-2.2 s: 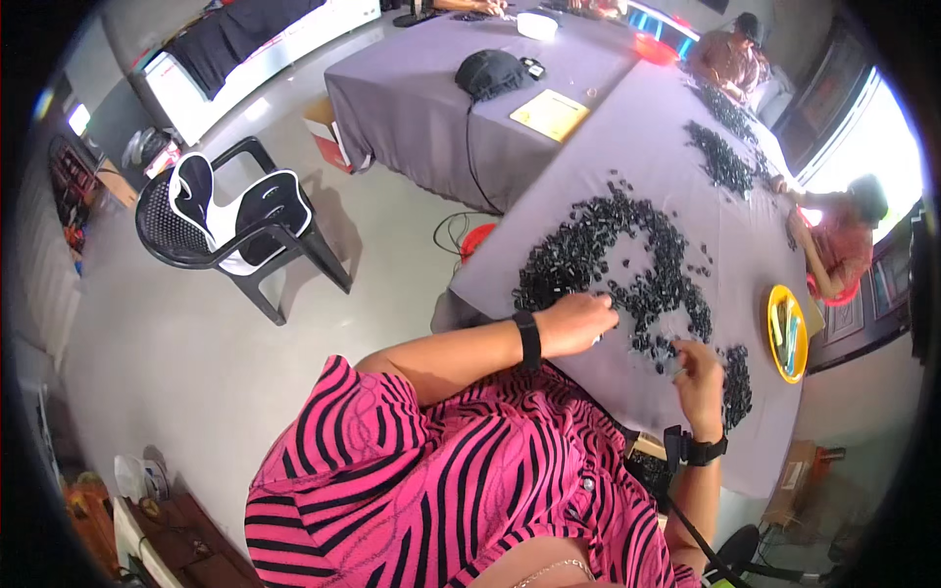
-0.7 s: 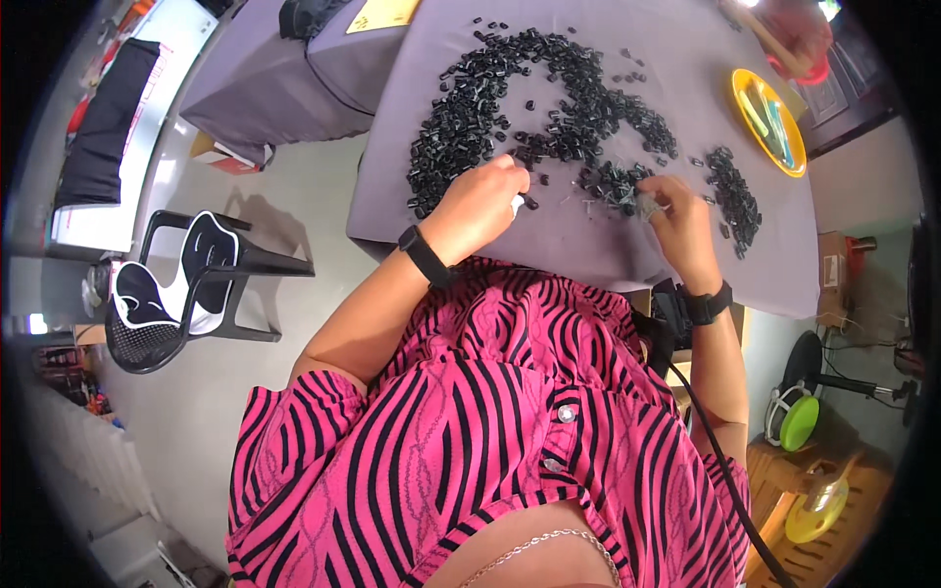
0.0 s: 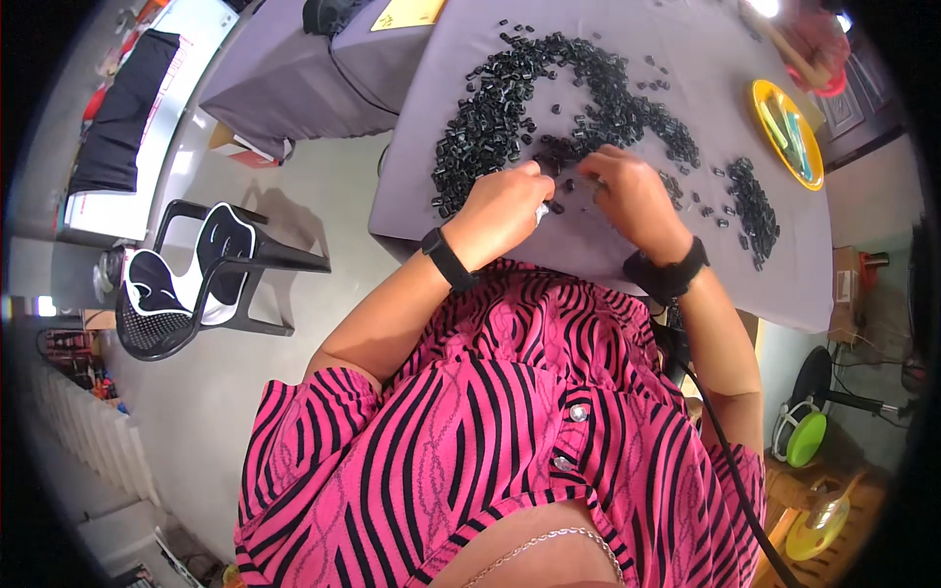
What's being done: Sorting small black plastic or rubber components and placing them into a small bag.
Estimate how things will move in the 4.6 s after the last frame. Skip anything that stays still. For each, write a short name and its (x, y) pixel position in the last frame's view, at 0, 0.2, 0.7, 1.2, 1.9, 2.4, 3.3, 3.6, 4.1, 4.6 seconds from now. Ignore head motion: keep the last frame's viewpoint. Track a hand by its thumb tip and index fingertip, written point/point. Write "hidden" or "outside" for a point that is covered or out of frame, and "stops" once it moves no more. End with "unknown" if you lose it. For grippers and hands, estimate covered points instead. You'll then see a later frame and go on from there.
small black plastic component: hidden hidden hidden (565, 177) (569, 187) (585, 204) (567, 192) (582, 205) (571, 205) (537, 183)
left hand: (526, 205)/(542, 197) (525, 208)/(542, 201) (564, 188)/(582, 173) (560, 182)/(569, 177) (556, 183)/(566, 184) (575, 203)/(582, 201) (557, 196)/(565, 194) (571, 206)/(580, 203) (557, 203)/(568, 202) (526, 183)/(534, 178)
right hand: (602, 184)/(587, 172) (589, 188)/(577, 178) (606, 195)/(590, 172) (620, 202)/(596, 177) (624, 209)/(620, 191) (599, 219)/(595, 193) (608, 220)/(605, 193) (599, 222)/(594, 193) (589, 218)/(580, 186) (579, 214)/(559, 193)

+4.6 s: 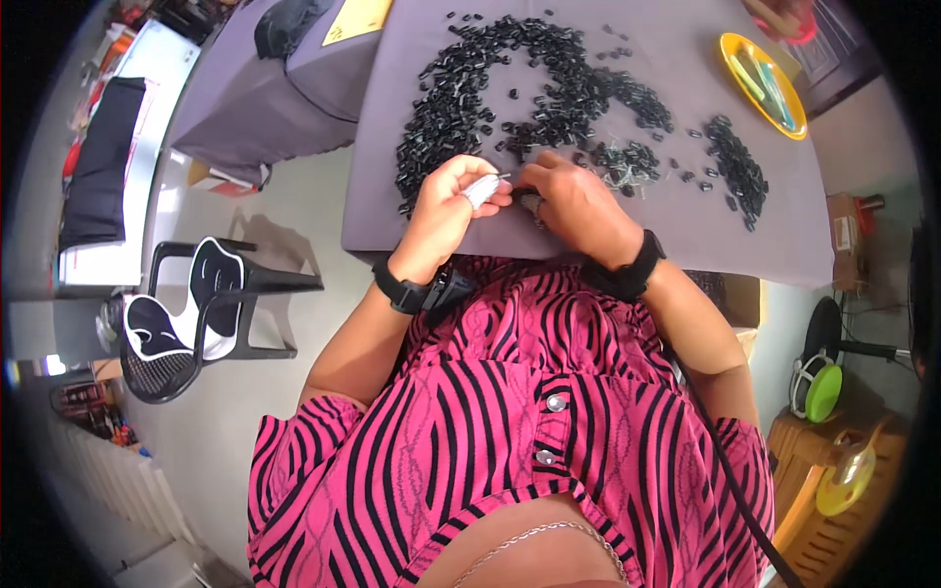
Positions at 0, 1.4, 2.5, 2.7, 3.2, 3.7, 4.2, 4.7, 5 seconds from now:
small black plastic component: (503, 176) (557, 196) (557, 202) (561, 205) (558, 204) (569, 203) hidden hidden hidden
left hand: (491, 178)/(499, 173) (538, 195)/(549, 188) (541, 201)/(552, 182) (539, 200)/(552, 182) (541, 197)/(549, 182) (548, 198)/(554, 185) (498, 195)/(503, 178) (487, 191)/(494, 172) (485, 170)/(495, 153)
right hand: (551, 203)/(528, 184) (578, 212)/(560, 184) (558, 223)/(552, 198) (561, 224)/(554, 201) (557, 224)/(553, 204) (586, 220)/(580, 199) (717, 211)/(713, 172) (610, 199)/(600, 187) (599, 192)/(599, 186)

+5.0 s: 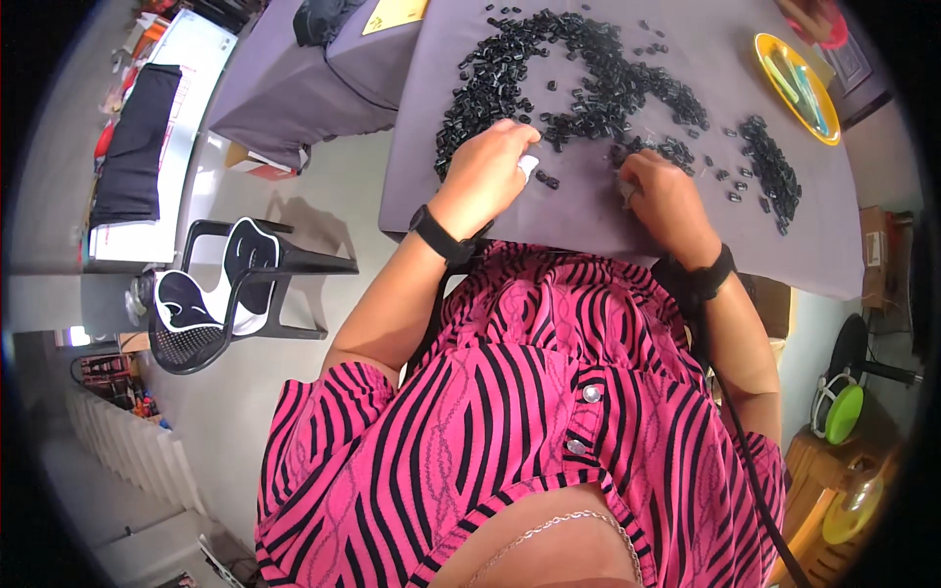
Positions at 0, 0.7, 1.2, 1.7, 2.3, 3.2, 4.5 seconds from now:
left hand: (521, 158)/(531, 142) (585, 155)/(590, 151) (507, 118)/(506, 104) (516, 127)/(522, 117) (514, 144)/(519, 133) (523, 141)/(531, 128) (551, 137)/(553, 131)
right hand: (632, 184)/(633, 178) (629, 190)/(627, 182) (656, 190)/(644, 170) (636, 181)/(629, 171) (639, 199)/(635, 185) stops

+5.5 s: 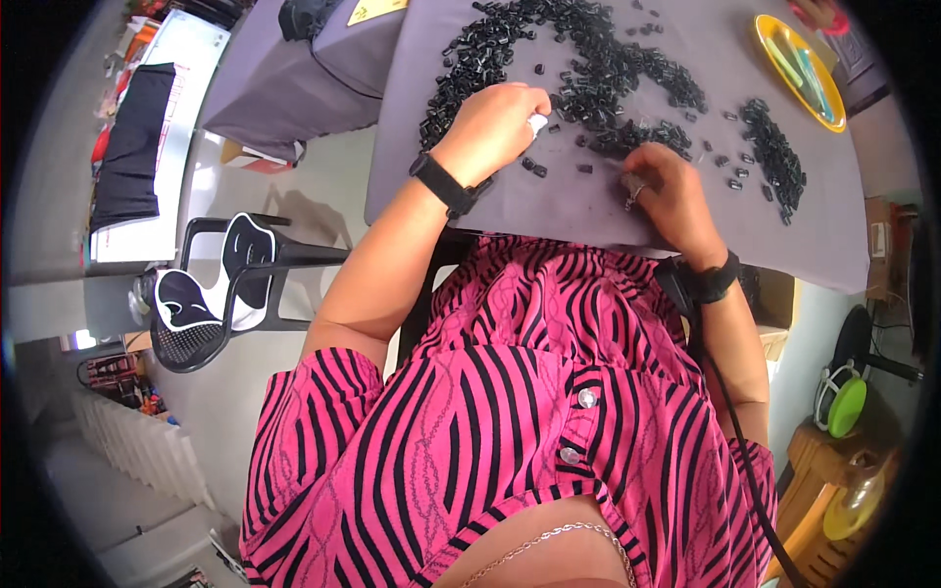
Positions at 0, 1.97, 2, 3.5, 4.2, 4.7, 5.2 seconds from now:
small black plastic component: hidden (573, 175) (573, 175) (568, 159) (550, 141) (550, 142) (532, 131)
left hand: (526, 119)/(538, 110) (561, 174)/(571, 173) (561, 175)/(572, 174) (551, 159)/(560, 159) (532, 147)/(544, 138) (532, 150)/(545, 137) (517, 143)/(528, 128)
right hand: (632, 183)/(633, 169) (597, 184)/(590, 168) (595, 185)/(587, 169) (605, 175)/(594, 163) (618, 182)/(606, 165) (613, 149)/(596, 133) (623, 157)/(607, 140)

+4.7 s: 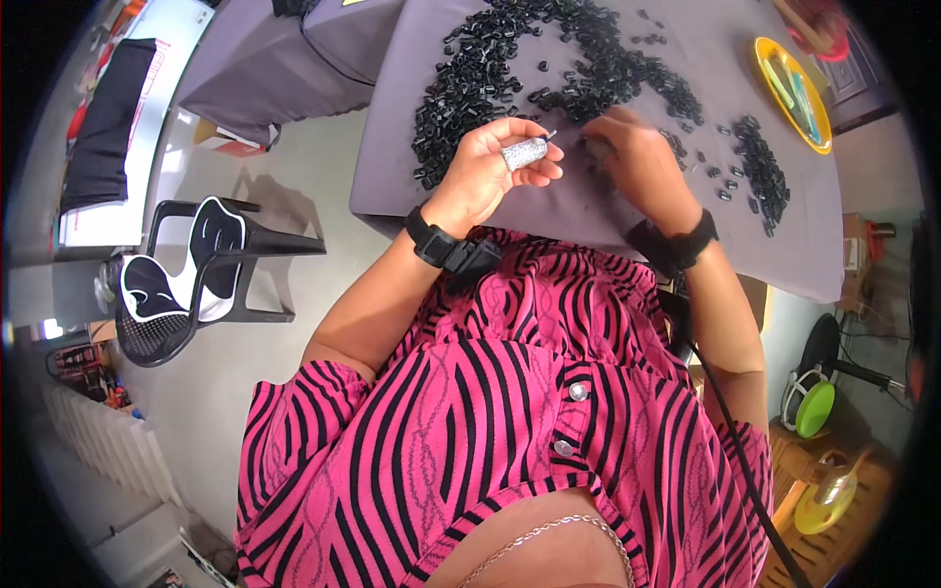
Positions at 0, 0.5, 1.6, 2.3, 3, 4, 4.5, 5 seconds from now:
small black plastic component: (550, 137) (534, 124) (567, 142) (596, 171) (586, 184) (589, 190) stops
left hand: (532, 143)/(546, 131) (518, 135)/(529, 121) (552, 145)/(559, 138) (582, 172)/(590, 165) (574, 181)/(584, 175) (573, 182)/(588, 162) stops
right hand: (611, 149)/(596, 132) (620, 158)/(606, 140) (604, 160)/(597, 149) (617, 186)/(606, 164) (603, 197)/(592, 172) (592, 209)/(580, 181) (588, 209)/(584, 182) (589, 207)/(586, 186)

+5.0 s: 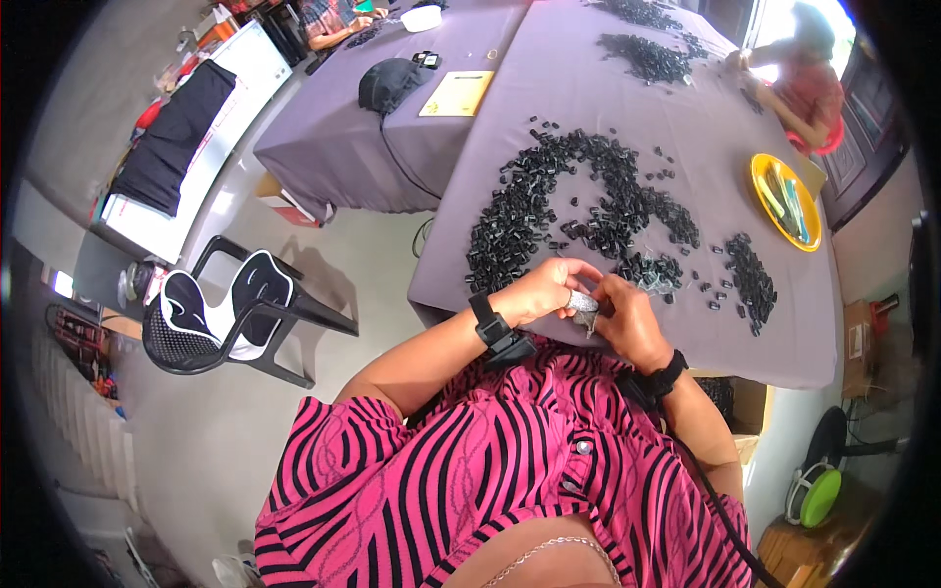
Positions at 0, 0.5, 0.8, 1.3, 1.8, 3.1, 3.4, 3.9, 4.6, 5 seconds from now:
left hand: (582, 300)/(598, 282) (555, 261)/(564, 250) (545, 265)/(548, 255) (548, 285)/(557, 280) (540, 287)/(547, 280) (533, 287)/(549, 274) (536, 283)/(554, 273) (589, 261)/(596, 257) (586, 283)/(595, 276) (599, 299)/(605, 293)
right hand: (599, 319)/(597, 300) (683, 310)/(676, 290) (713, 309)/(709, 273) (589, 263)/(572, 245) (615, 255)/(605, 246) (581, 257)/(573, 249) (622, 264)/(617, 248) (637, 313)/(639, 301) (631, 315)/(629, 300) (619, 317)/(615, 302)

